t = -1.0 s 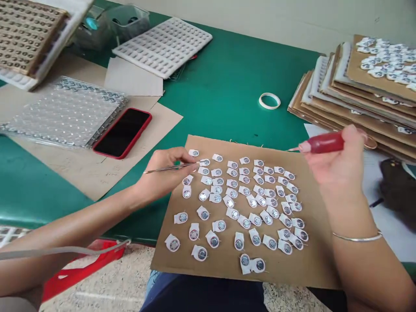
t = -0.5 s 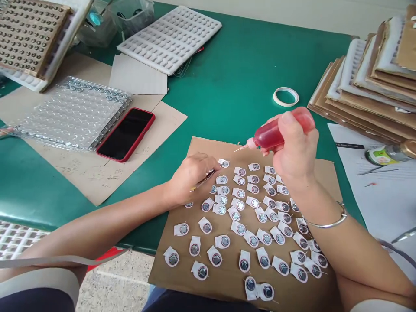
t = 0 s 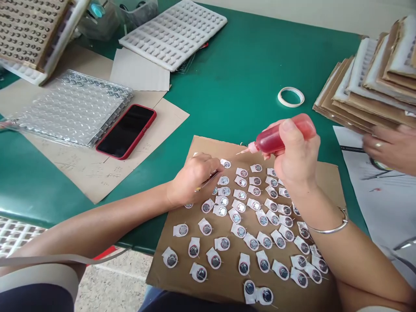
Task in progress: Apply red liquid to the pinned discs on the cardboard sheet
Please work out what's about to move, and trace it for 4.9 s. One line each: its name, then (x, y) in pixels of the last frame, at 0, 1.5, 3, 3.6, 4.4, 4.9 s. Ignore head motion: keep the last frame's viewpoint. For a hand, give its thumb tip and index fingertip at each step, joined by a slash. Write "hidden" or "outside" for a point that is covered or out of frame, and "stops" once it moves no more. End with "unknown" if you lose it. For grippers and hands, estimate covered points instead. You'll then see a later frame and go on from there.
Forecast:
red liquid squeeze bottle: (283, 135) (249, 152) (252, 149) (252, 152) (260, 151) (256, 152)
metal tweezers: (209, 179) (218, 205) (218, 206) (212, 193) (204, 173) (203, 173)
left hand: (221, 174)/(223, 175) (226, 182)/(220, 190) (225, 181)/(219, 190) (221, 179)/(219, 185) (217, 171)/(219, 173) (216, 171)/(218, 173)
right hand: (282, 120)/(274, 135) (235, 152)/(241, 150) (238, 149)/(244, 148) (236, 154)/(245, 151) (246, 150)/(251, 150) (242, 151)/(248, 152)

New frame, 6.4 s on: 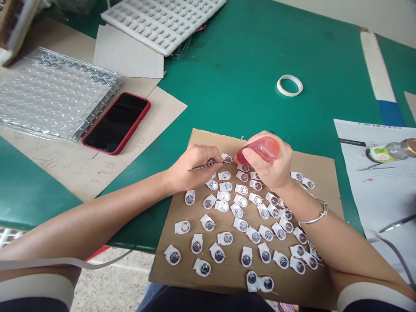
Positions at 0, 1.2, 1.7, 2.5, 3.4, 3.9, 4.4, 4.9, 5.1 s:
red liquid squeeze bottle: (259, 151) (272, 145) (281, 148) (257, 159) (250, 162) (249, 161) (250, 159) (254, 157) (254, 159)
metal tweezers: (205, 166) (206, 162) (209, 200) (216, 221) (218, 224) (217, 224) (217, 225) (216, 222) (215, 220)
left hand: (219, 165)/(219, 167) (221, 163)/(221, 165) (223, 189)/(225, 192) (224, 199)/(220, 204) stops
right hand: (243, 151)/(249, 149) (263, 140)/(260, 141) (278, 137)/(270, 141) (240, 161)/(245, 155) (235, 163)/(240, 158) (233, 164)/(238, 158) (235, 161)/(240, 156) (238, 157)/(243, 154) (238, 159)/(245, 155)

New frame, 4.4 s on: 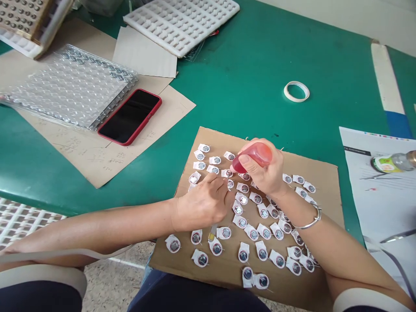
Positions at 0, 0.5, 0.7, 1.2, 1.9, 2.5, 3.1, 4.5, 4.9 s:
red liquid squeeze bottle: (253, 157) (257, 155) (257, 156) (257, 163) (286, 164) (271, 179) (268, 179) (266, 183) (263, 184)
metal tweezers: (217, 218) (216, 215) (216, 212) (214, 212) (206, 189) (205, 187) (204, 188) (207, 184) (206, 182)
left hand: (227, 194)/(221, 199) (225, 193)/(222, 198) (225, 192)/(222, 197) (224, 192)/(221, 197) (221, 184)/(222, 188) (221, 183)/(222, 186) (221, 183)/(222, 187) (220, 181)/(223, 184) (219, 180)/(222, 183)
right hand: (238, 157)/(243, 154) (241, 154)/(246, 152) (242, 156)/(248, 153) (235, 170)/(246, 160) (271, 164)/(277, 148) (256, 182)/(264, 169) (252, 182)/(261, 169) (252, 185)/(258, 173) (250, 186)/(256, 174)

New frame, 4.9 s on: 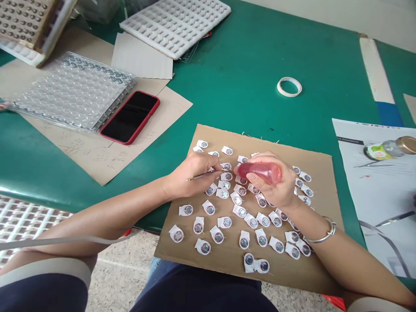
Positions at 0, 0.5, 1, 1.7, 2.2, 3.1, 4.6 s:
red liquid squeeze bottle: (259, 172) (258, 173) (277, 161) (293, 138) (262, 155) (249, 163) (254, 160)
metal tweezers: (205, 174) (205, 173) (206, 170) (210, 193) (214, 209) (220, 222) (219, 221)
left hand: (218, 172)/(221, 175) (217, 171)/(219, 174) (219, 169)/(221, 171) (218, 187)/(222, 191) (222, 195)/(221, 202) (229, 201)/(223, 206) (227, 198)/(221, 205)
right hand: (247, 175)/(252, 163) (245, 176)/(250, 163) (273, 159)/(267, 154) (296, 127)/(280, 131) (250, 152)/(250, 150) (233, 164)/(237, 160) (236, 161)/(243, 160)

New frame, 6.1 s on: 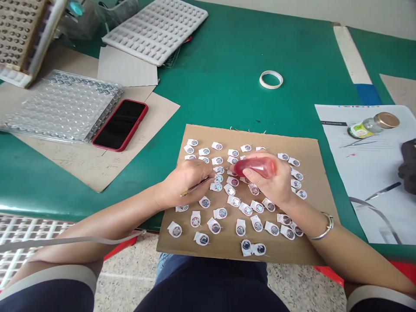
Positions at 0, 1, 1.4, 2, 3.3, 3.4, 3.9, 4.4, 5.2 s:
red liquid squeeze bottle: (255, 167) (251, 171) (252, 173) (252, 173) (249, 175) (249, 175) (258, 170) (298, 141) (359, 145)
metal tweezers: (197, 185) (199, 185) (199, 184) (199, 185) (199, 180) (199, 180) (198, 180) (171, 161) (150, 161)
left hand: (211, 179)/(212, 183) (212, 180)/(212, 185) (212, 179)/(212, 184) (211, 179)/(212, 184) (208, 177)/(211, 180) (208, 176)/(211, 180) (209, 176)/(211, 179) (199, 165)/(195, 164) unknown
right hand: (244, 171)/(248, 160) (241, 176)/(245, 163) (242, 177)/(245, 164) (242, 176)/(245, 164) (239, 180)/(241, 166) (239, 180)/(241, 166) (250, 173)/(251, 162) (309, 132)/(300, 135) (388, 133)/(357, 139)

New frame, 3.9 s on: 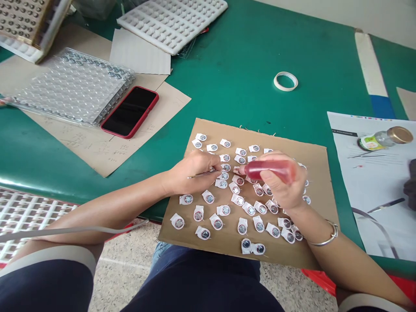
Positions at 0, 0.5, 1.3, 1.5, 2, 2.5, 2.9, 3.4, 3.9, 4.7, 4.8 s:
red liquid squeeze bottle: (268, 171) (312, 145) (370, 156) (370, 156) (370, 136) (313, 112) (285, 129) (264, 143) (251, 151) stops
metal tweezers: (205, 174) (181, 152) (160, 150) (155, 149) (167, 142) (210, 175) (213, 175) (218, 193) (222, 203) stops
cardboard sheet with pinned discs: (250, 189) (250, 189) (250, 189) (254, 187) (258, 174) (254, 174) stops
left hand: (216, 171)/(218, 175) (208, 160)/(203, 158) unknown
right hand: (260, 172)/(262, 161) (326, 137)/(315, 140) (402, 147)/(368, 150) (383, 146)/(360, 150) (394, 125)/(366, 128) (335, 90)/(303, 104) (289, 114)/(275, 120) (255, 140)/(257, 138) (236, 151)/(244, 146) stops

